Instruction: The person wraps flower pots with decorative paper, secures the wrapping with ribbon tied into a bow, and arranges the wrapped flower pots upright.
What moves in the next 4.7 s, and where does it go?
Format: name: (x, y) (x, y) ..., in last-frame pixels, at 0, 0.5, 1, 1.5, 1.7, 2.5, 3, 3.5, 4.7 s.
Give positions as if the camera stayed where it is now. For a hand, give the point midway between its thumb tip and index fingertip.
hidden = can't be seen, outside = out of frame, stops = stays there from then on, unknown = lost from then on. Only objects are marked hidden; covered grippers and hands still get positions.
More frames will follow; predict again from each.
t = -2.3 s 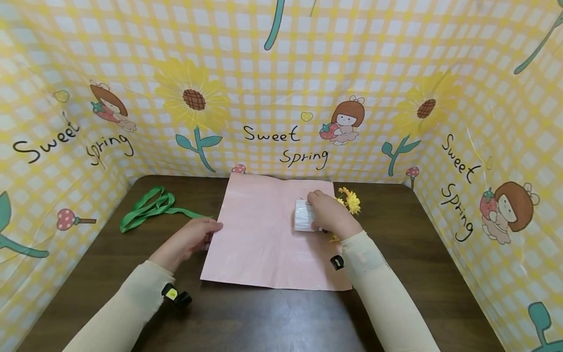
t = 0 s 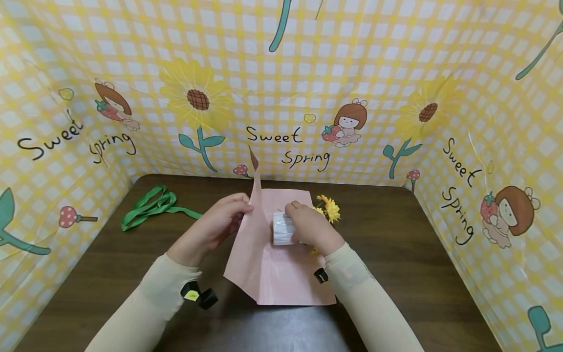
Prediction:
pink wrapping paper: (266, 249) (271, 249) (278, 245) (281, 243) (282, 243) (285, 243) (286, 243) (286, 242) (300, 242)
white pot with yellow flowers: (289, 228) (290, 228) (292, 228) (323, 216) (323, 216) (325, 213) (323, 212) (324, 212) (331, 236)
left hand: (242, 210) (263, 210) (275, 212) (282, 216) (283, 217) (289, 218) (291, 220) (292, 218) (287, 222)
right hand: (280, 227) (281, 227) (279, 225) (278, 223) (281, 222) (280, 222) (280, 220) (281, 223) (305, 208)

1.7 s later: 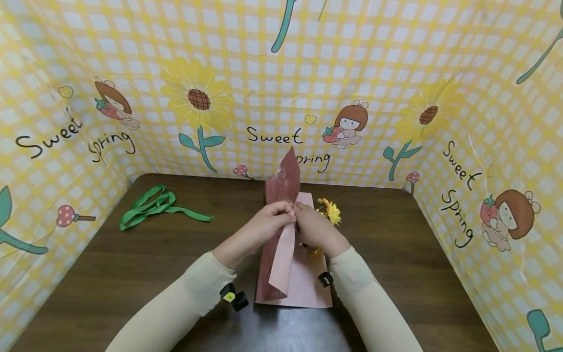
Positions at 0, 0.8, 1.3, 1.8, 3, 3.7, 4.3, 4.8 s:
pink wrapping paper: (282, 244) (285, 244) (286, 244) (287, 243) (301, 244) stops
white pot with yellow flowers: (323, 217) (325, 214) (323, 213) (324, 214) (332, 238) (333, 241) (335, 241) (329, 219)
right hand: (281, 223) (280, 223) (280, 221) (281, 224) (306, 209) (308, 217) (308, 214) (313, 201)

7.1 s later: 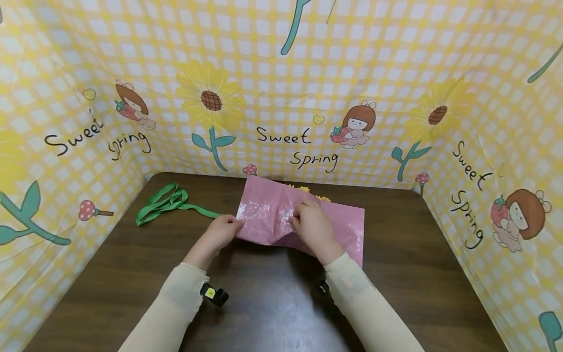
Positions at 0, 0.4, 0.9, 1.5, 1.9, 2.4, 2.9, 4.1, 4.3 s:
pink wrapping paper: (298, 220) (296, 222) (297, 223) (294, 224) (285, 225) stops
white pot with yellow flowers: (303, 190) (296, 189) (292, 189) (288, 191) (280, 192) (281, 192) (274, 193) stops
left hand: (234, 224) (233, 227) (235, 227) (229, 231) (218, 229) (272, 227) (279, 228) stops
right hand: (285, 219) (284, 220) (284, 219) (281, 220) (273, 221) (275, 219) (288, 216) (336, 234) (336, 241)

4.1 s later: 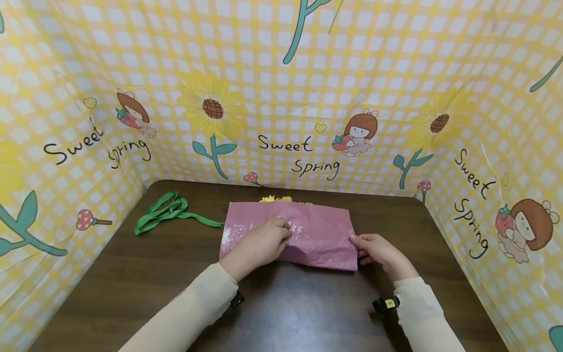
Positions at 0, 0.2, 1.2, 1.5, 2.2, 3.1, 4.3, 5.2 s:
left hand: (282, 238) (281, 239) (281, 239) (281, 237) (280, 236) (227, 238) (230, 249) (229, 243)
right hand: (339, 242) (339, 249) (332, 213) (289, 217) (276, 223) (275, 229) (264, 231) (266, 231)

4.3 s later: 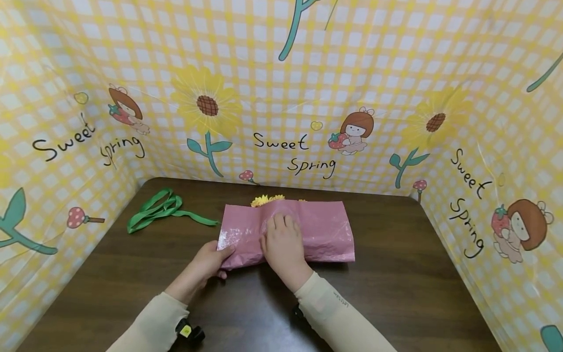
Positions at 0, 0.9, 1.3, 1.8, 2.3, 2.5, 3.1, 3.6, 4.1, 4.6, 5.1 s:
pink wrapping paper: (285, 231) (287, 232) (289, 232) (290, 232) (291, 232) (292, 231) (297, 231) (304, 231) stops
left hand: (224, 248) (223, 242) (226, 237) (228, 234) (231, 234) (234, 234) (244, 232) (257, 233) (258, 231) (266, 228) (269, 232)
right hand: (259, 230) (261, 230) (264, 229) (259, 230) (264, 229) (266, 227) (267, 230) (265, 231) (265, 231) (266, 230) (272, 232)

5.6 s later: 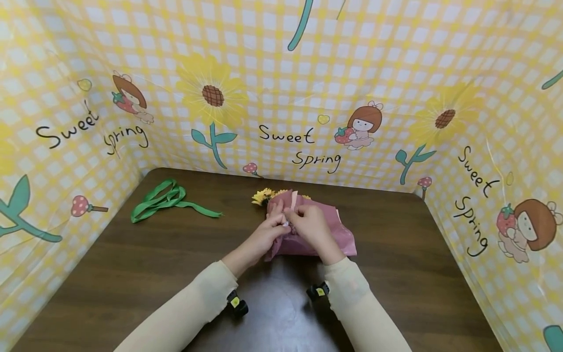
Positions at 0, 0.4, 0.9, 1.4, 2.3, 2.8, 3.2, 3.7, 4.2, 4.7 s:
left hand: (278, 229) (276, 215) (276, 214) (286, 220) (286, 220) (287, 221) (287, 221) (286, 223) (287, 226) (296, 228)
right hand: (282, 215) (284, 218) (283, 221) (288, 221) (289, 254) (288, 257) (312, 237) (331, 228) stops

